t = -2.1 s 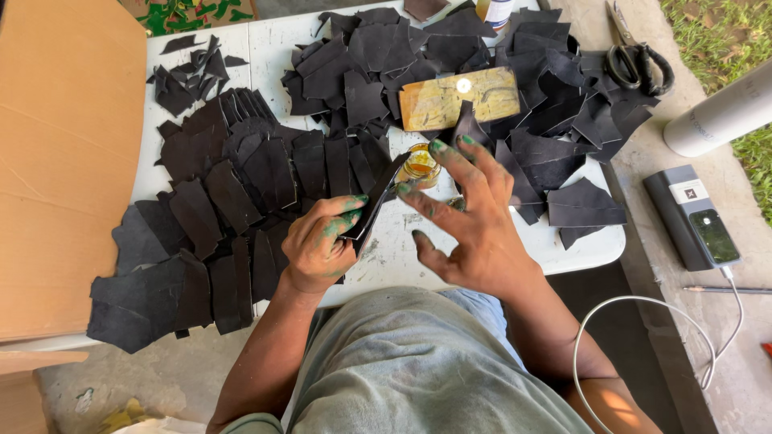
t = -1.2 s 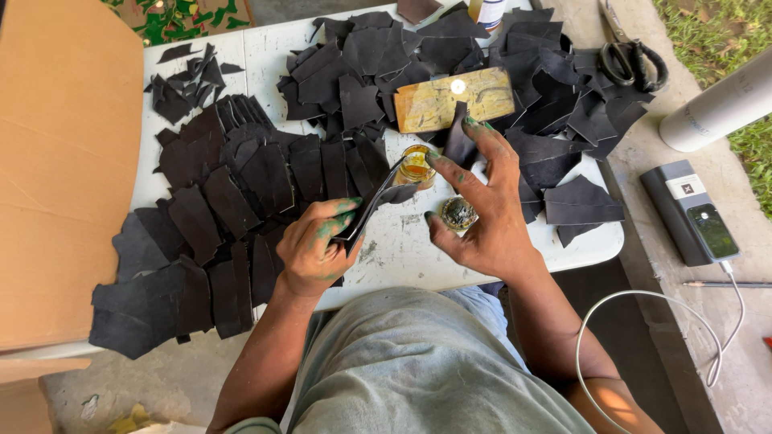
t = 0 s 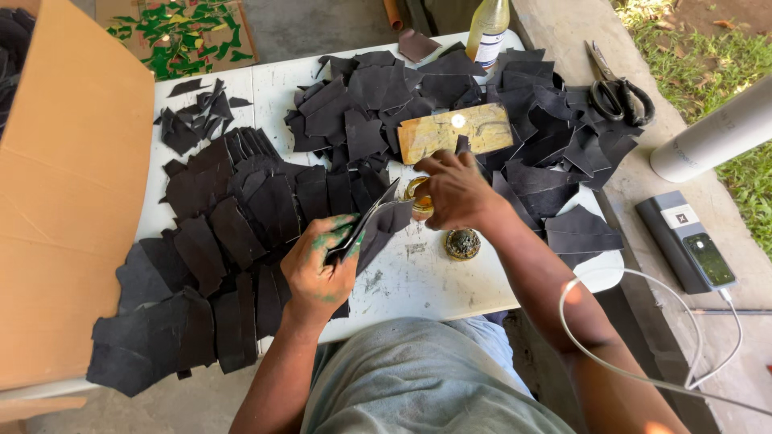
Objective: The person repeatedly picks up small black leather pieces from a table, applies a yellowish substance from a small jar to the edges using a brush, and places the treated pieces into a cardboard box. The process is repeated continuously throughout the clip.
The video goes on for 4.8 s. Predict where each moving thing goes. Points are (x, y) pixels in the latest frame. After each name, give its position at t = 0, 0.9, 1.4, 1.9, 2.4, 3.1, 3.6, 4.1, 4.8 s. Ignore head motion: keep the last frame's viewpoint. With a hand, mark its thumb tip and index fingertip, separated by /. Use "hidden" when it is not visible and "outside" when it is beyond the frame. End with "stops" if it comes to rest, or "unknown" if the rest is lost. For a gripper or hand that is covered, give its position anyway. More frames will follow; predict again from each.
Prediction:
stack of black leather pieces: (375, 222) (396, 227) (410, 221) (401, 214) (398, 255) (401, 298) (400, 302) (361, 292) (406, 279)
left hand: (357, 230)/(342, 231) (378, 234)/(375, 226) (385, 221)/(367, 223) (371, 217)/(362, 209) (374, 233)/(377, 221) (391, 262)/(396, 246) (394, 270)/(397, 257) (348, 262)/(352, 249) (396, 255)/(402, 239)
right hand: (425, 224)/(413, 201) (424, 271)/(430, 228) (441, 222)/(471, 163) (460, 226)/(457, 193) (446, 228)/(443, 192) (450, 298)/(414, 257) (443, 293)/(410, 246) (428, 229)/(423, 204) (463, 294)/(432, 253)

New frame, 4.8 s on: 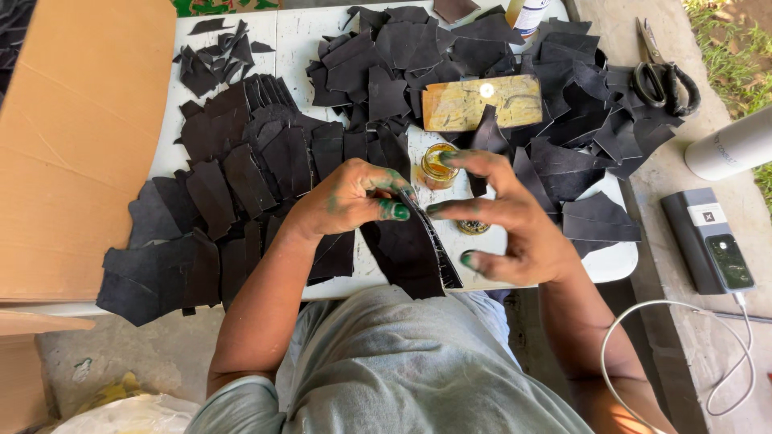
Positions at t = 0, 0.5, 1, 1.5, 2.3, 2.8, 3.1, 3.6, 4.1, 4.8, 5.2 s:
stack of black leather pieces: (413, 245) (412, 246) (415, 245) (444, 202) (424, 188) (426, 189) (437, 196) (443, 207) (432, 187) (269, 153) (101, 215)
left hand: (403, 219)/(411, 203) (400, 218)/(408, 208) (396, 213)/(399, 199) (409, 214)/(395, 189) (385, 204)/(387, 205) (375, 204)/(376, 214) (390, 200)/(381, 204) (405, 211)/(396, 200) (388, 206)/(386, 205) (259, 136)/(235, 119) (87, 185)/(55, 161)
right hand: (471, 263)/(443, 218) (464, 255)/(436, 220) (466, 266)/(447, 223) (464, 209)/(509, 124) (419, 263)/(421, 212) (478, 194)/(499, 147) (463, 196)/(499, 149) (478, 188)/(514, 145) (462, 204)/(474, 158) (522, 202)/(583, 150) (528, 196)/(588, 148)

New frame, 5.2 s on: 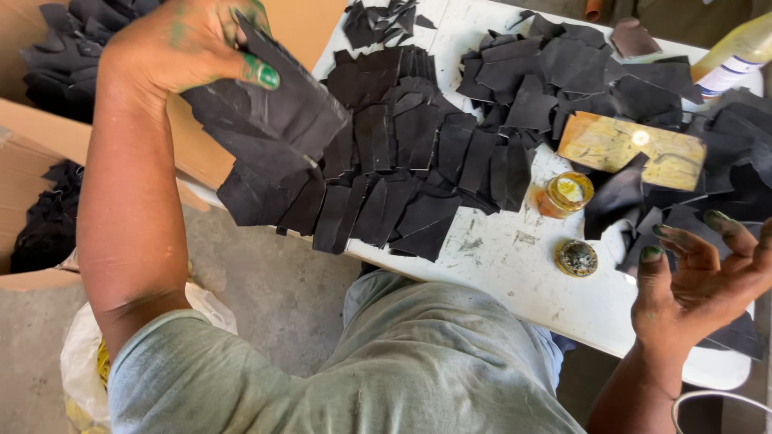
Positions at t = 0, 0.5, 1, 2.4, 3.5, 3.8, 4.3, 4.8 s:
stack of black leather pieces: (275, 111) (260, 144) (283, 124) (272, 124) stops
stack of black leather pieces: (359, 78) (359, 78) (359, 78) (362, 75) (329, 22) (357, 15) (562, 185) (566, 204)
left hand: (266, 82)/(252, 51) (273, 138)/(284, 112) (292, 106)/(304, 94) (410, 70)/(382, 62) (313, 18)/(307, 12) outside (525, 229)/(554, 133) (535, 211)/(531, 169)
right hand: (652, 260)/(749, 239) (644, 254)/(717, 233) (633, 263)/(712, 236) (611, 257)/(684, 226) (612, 258)/(677, 227) (614, 254)/(688, 215) (571, 194)/(670, 142) (585, 234)/(685, 170)

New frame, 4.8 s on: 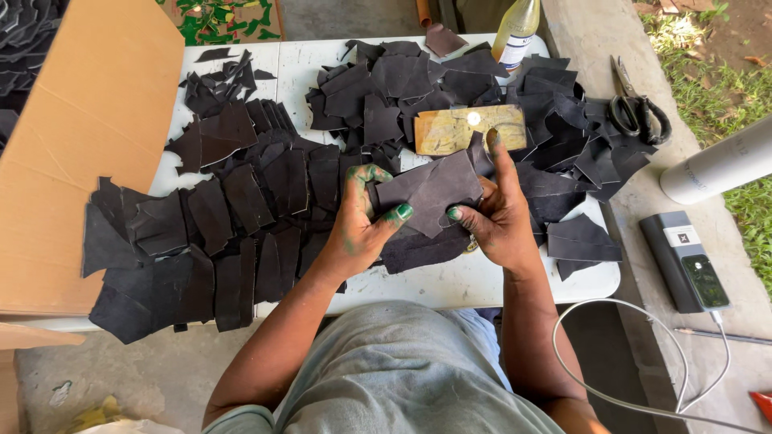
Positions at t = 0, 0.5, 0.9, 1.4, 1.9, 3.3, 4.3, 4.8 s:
stack of black leather pieces: (429, 193) (424, 200) (421, 204) (369, 176) (383, 186) (404, 187) (366, 188) (399, 191)
left hand: (405, 210)/(386, 176) (406, 215)/(388, 187) (389, 194)/(380, 187) (357, 190)/(339, 187) (367, 208)/(357, 209) (389, 210)/(376, 214) (351, 204)/(343, 203) (385, 208)/(378, 204)
right hand: (451, 212)/(496, 134) (467, 193)/(474, 145) (467, 199)/(478, 147) (450, 192)/(456, 141) (433, 217)/(430, 192) (432, 239)/(424, 192) (448, 212)/(438, 181) (427, 250)/(419, 199)

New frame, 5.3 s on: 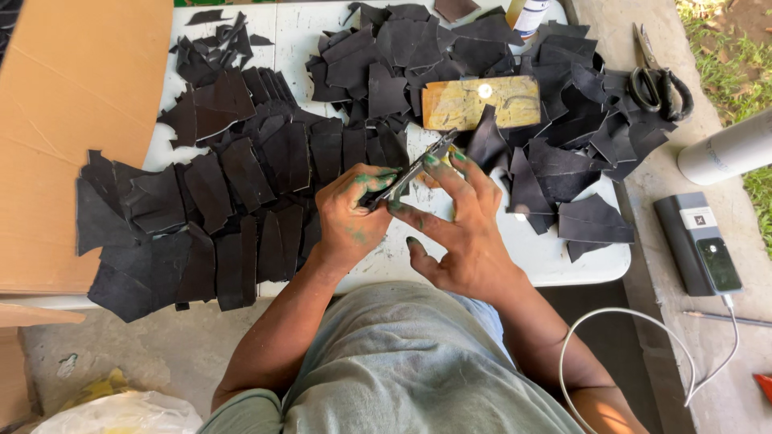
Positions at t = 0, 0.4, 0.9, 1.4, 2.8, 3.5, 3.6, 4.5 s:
stack of black leather pieces: (410, 171) (416, 174) (428, 174) (435, 176) (425, 181) (430, 195) stops
left hand: (393, 188)/(389, 181) (397, 190)/(388, 183) (402, 196)/(391, 195) (408, 198)/(392, 197) (381, 209)/(374, 222) (407, 209)/(387, 212) stops
right hand: (416, 237)/(403, 200) (436, 210)/(470, 145) (455, 183)/(507, 122) (424, 234)/(424, 199) (467, 207)/(477, 152) (434, 234)/(437, 200) (427, 234)/(432, 205) (426, 237)/(433, 193)

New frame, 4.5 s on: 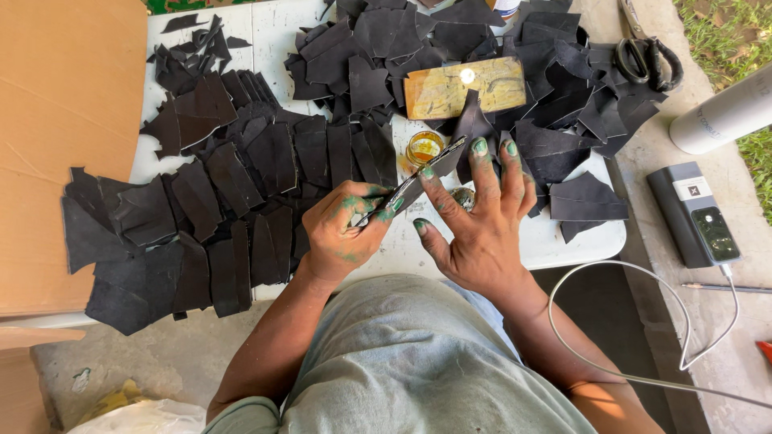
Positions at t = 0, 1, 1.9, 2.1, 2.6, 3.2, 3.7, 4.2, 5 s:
stack of black leather pieces: (416, 181) (409, 189) (408, 177) (406, 176) (397, 169) (225, 117) (188, 210) (297, 233) (346, 237)
left hand: (393, 203)/(372, 205) (392, 205)/(377, 210) (375, 208)/(365, 217) (373, 206)/(365, 216) (366, 180)/(349, 185) (177, 142)/(142, 128) (157, 206)/(155, 175) (294, 217)/(300, 192) (348, 212)/(356, 196)
right hand: (414, 229)/(418, 184) (426, 225)/(432, 186) (446, 200)/(456, 152) (453, 195)/(462, 143) (454, 184)/(493, 125) (454, 137)/(531, 60) (494, 159)/(550, 109) (496, 159)/(554, 114) (495, 161)/(544, 115)

